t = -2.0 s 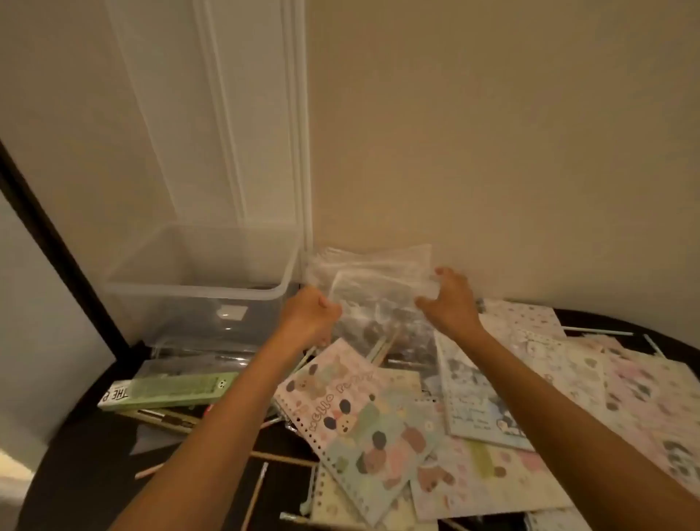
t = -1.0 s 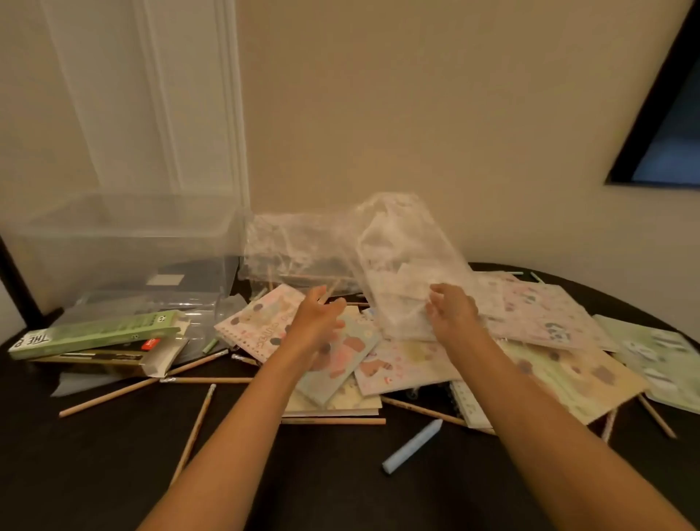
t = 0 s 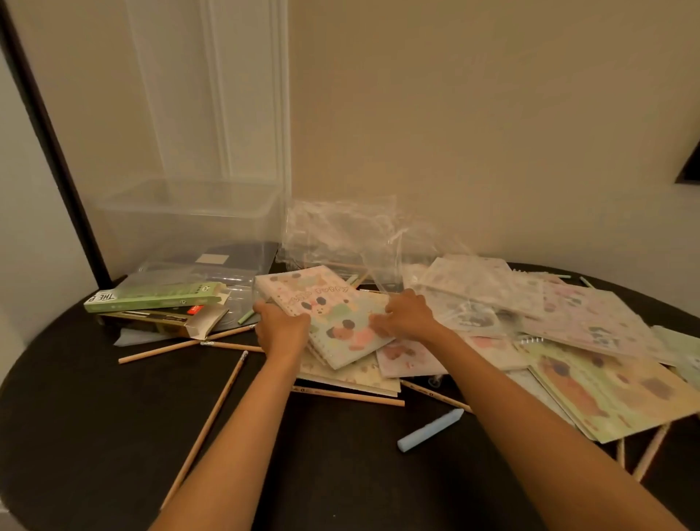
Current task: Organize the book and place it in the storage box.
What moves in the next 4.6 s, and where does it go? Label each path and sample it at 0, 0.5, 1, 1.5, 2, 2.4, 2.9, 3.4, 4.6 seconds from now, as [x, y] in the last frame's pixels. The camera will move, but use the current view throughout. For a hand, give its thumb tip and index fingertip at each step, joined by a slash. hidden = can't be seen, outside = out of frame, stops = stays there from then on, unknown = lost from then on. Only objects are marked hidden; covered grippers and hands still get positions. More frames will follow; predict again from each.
clear plastic bag: [432, 279] [432, 279] [432, 279] [432, 279] [446, 275] [439, 282] [442, 291] [441, 302] [421, 315]
Hello Puppy notebook: [326, 312] [342, 291] [384, 329] [501, 289] [530, 368] [535, 344] [504, 309] [470, 320] [432, 314]
left hand: [305, 314]/[274, 304] [296, 276]/[310, 271] [372, 264]/[380, 258] [435, 289]/[396, 280] [433, 321]/[427, 310] [403, 299]/[414, 311] [425, 315]/[432, 302] [435, 308]/[437, 310] [414, 326]/[425, 316]
right hand: [370, 312]/[387, 312] [404, 253]/[405, 257] [433, 295]/[426, 283] [562, 317]/[561, 311] [595, 363]/[592, 348] [604, 346]/[605, 333] [554, 330]/[566, 314] [522, 312]/[515, 320] [469, 331]/[459, 320]

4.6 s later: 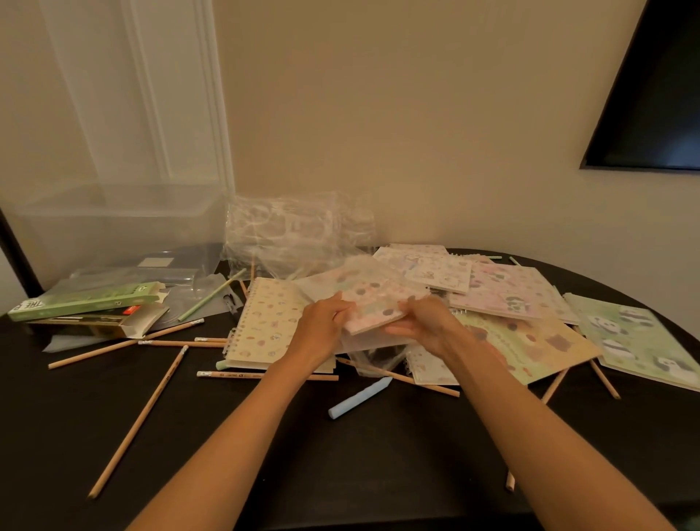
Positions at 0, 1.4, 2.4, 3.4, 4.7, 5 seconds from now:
clear plastic bag: [355, 298] [352, 278] [316, 305] stops
Hello Puppy notebook: [366, 296] [335, 257] [312, 291] stops
yellow-green dachshund notebook: [530, 342] [530, 342] [530, 342] [530, 342] [555, 331] [555, 281]
white patterned spiral notebook: [424, 268] [424, 268] [438, 259] [428, 249] [417, 259] [417, 259]
pink panda notebook: [503, 290] [503, 290] [503, 286] [477, 257] stops
left hand: [344, 306]/[355, 297] [336, 306]/[323, 281] [440, 285]/[440, 272] [416, 266]/[422, 266] [477, 329]/[501, 319] [467, 276]/[493, 266]
right hand: [395, 307]/[388, 298] [357, 291]/[366, 281] [542, 295]/[543, 298] [490, 278]/[484, 270] [528, 333]/[501, 306] [542, 292]/[551, 293]

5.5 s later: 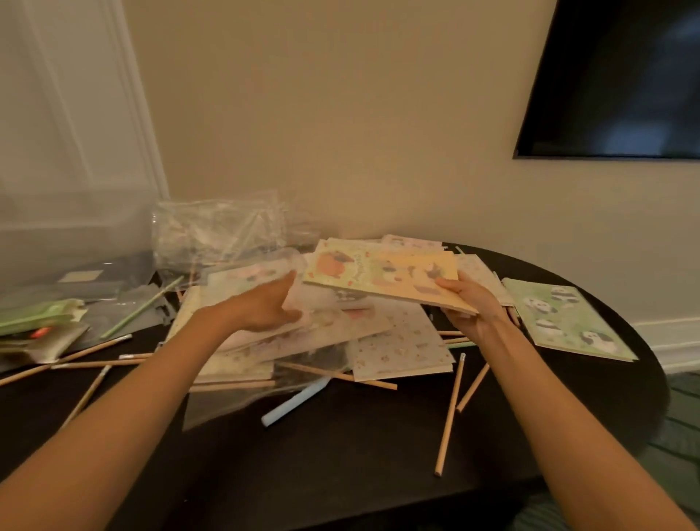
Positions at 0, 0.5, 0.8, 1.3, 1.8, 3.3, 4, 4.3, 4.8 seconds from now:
clear plastic bag: [257, 312] [278, 297] [279, 289] [272, 295] [269, 288] [266, 312] stops
yellow-green dachshund notebook: [388, 276] [358, 350] [357, 311] [298, 312] [265, 289] [256, 306] stops
pale pink cartoon animal notebook: [323, 328] [323, 328] [323, 328] [323, 328] [323, 328] [343, 321] [435, 305] [418, 277] [370, 272]
left hand: [304, 312]/[298, 265] [256, 303]/[257, 312] [265, 296]/[263, 304] [254, 311]/[257, 316] [268, 302]/[277, 309] [361, 295]/[359, 279] [371, 268]/[359, 282] [375, 277]/[373, 276] [269, 272]/[288, 278]
right hand: [434, 281]/[430, 266] [404, 317]/[392, 297] [417, 304]/[414, 286] [316, 321]/[320, 315] [279, 312]/[279, 308] [377, 304]/[374, 305] [505, 310]/[501, 301] [489, 298]/[483, 293] [423, 289]/[422, 268]

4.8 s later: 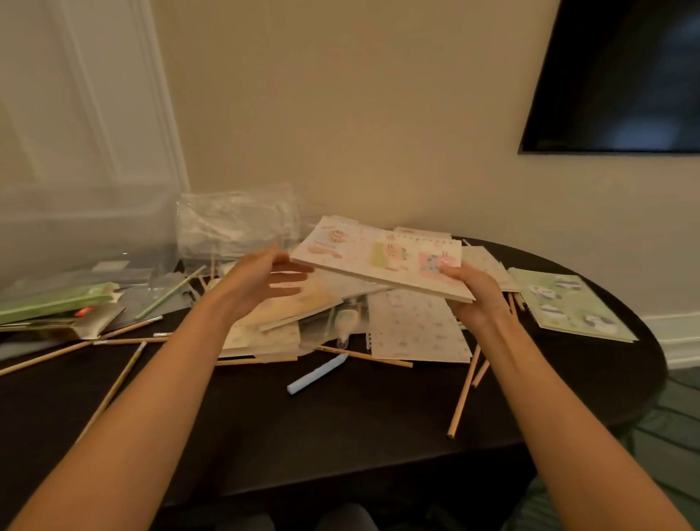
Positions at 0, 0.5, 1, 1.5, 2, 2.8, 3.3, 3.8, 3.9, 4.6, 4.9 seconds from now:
clear plastic bag: [293, 304] [295, 279] [289, 275] [292, 277] [284, 272] [273, 280] stops
pale pink cartoon animal notebook: [383, 257] [373, 300] [339, 285] [299, 283] [274, 273] [267, 276] stops
pink Cutie Day notebook: [443, 258] [443, 258] [443, 258] [443, 258] [443, 258] [443, 258] [443, 258] [432, 255] [430, 255] [429, 240] [454, 226]
white patterned spiral notebook: [369, 244] [369, 244] [369, 244] [369, 244] [369, 244] [367, 240] [370, 243] [369, 242] [370, 241] [370, 231] [363, 228]
pink panda notebook: [423, 244] [423, 244] [423, 244] [423, 244] [423, 244] [423, 244] [424, 241] [423, 235] [424, 232] [433, 209] [414, 204]
left hand: [291, 255]/[308, 261] [273, 280]/[268, 299] [264, 297]/[265, 302] [290, 268]/[291, 279] [303, 267]/[303, 286] [393, 255]/[394, 242] [395, 258]/[403, 243] [406, 249]/[417, 234] [407, 249]/[418, 229] [400, 223]/[407, 212] [396, 221]/[401, 209]
right hand: [434, 271]/[432, 252] [422, 292]/[420, 283] [380, 291]/[382, 276] [316, 312]/[314, 287] [297, 301]/[293, 296] [444, 257]/[447, 260] [432, 259]/[433, 258] [461, 254]/[461, 256] [455, 256]/[462, 257] [460, 251]/[457, 246] [483, 255]/[482, 249]

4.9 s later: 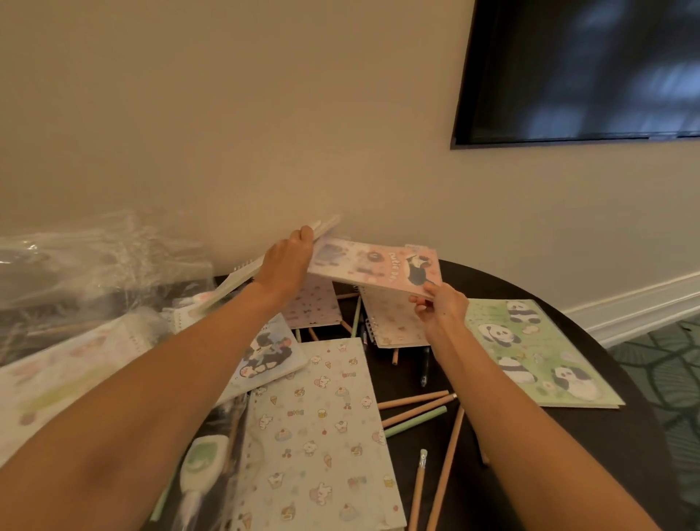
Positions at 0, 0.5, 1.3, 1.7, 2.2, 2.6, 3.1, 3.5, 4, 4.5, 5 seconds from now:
clear plastic bag: [71, 383] [71, 383] [71, 383] [107, 379] [92, 385] [115, 388] [126, 386] [96, 375] [92, 385] [98, 390] [85, 403]
pink Cutie Day notebook: [374, 266] [416, 284] [343, 305] [284, 407] [231, 448] [163, 478] [114, 440] [132, 393] [25, 413] [44, 409] [27, 435]
white patterned spiral notebook: [252, 270] [257, 288] [235, 312] [216, 334] stops
pink panda notebook: [323, 228] [324, 260] [321, 292] [319, 309] stops
left hand: [298, 255]/[305, 237] [305, 283]/[313, 269] [253, 310]/[266, 295] [69, 456]/[76, 408] outside outside [17, 465]/[30, 436] [89, 373]/[64, 422] [81, 403]/[40, 458] [67, 485]/[111, 431] outside
right hand: [421, 292]/[419, 284] [460, 321]/[466, 321] [422, 360]/[419, 336] [370, 427]/[364, 392] [325, 460]/[325, 412] [237, 499]/[249, 470] [101, 522]/[134, 455] [90, 443]/[95, 401] [81, 460]/[69, 449] [168, 409]/[157, 422] [237, 418]/[126, 440]

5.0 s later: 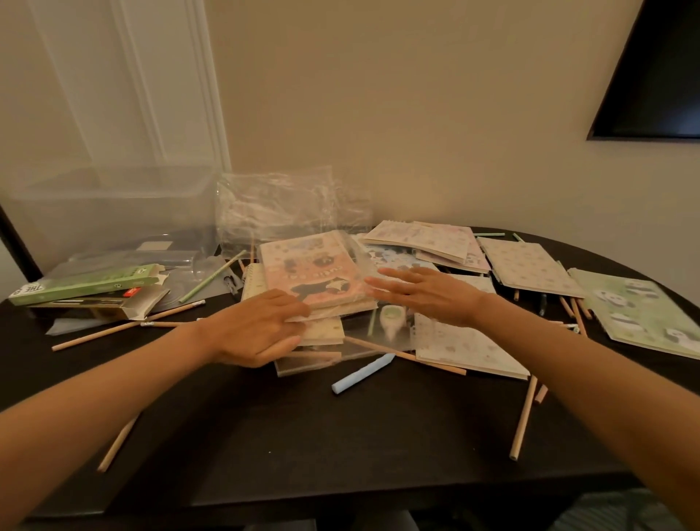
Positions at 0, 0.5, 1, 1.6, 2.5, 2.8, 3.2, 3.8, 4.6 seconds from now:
clear plastic bag: [317, 276] [313, 275] [312, 269] [312, 261] [319, 258] [324, 247] [324, 203] [268, 129] [149, 139]
pink Cutie Day notebook: [315, 274] [310, 270] [310, 266] [310, 260] [318, 256] [324, 244] [323, 199] [268, 134] [153, 145]
left hand: [306, 332]/[296, 333] [279, 311]/[277, 327] [272, 289]/[267, 299] [258, 272]/[261, 281] [284, 259]/[292, 265] [290, 242]/[305, 251] [292, 209]/[311, 219] [256, 139]/[262, 128] [123, 145]/[149, 146]
right hand: [415, 297]/[367, 285] [391, 302]/[371, 293] [380, 266]/[375, 287] [386, 255]/[383, 267] [381, 263]/[381, 256] [395, 270]/[396, 269] [411, 208]/[386, 213] [322, 152]/[324, 147] [192, 146]/[184, 143]

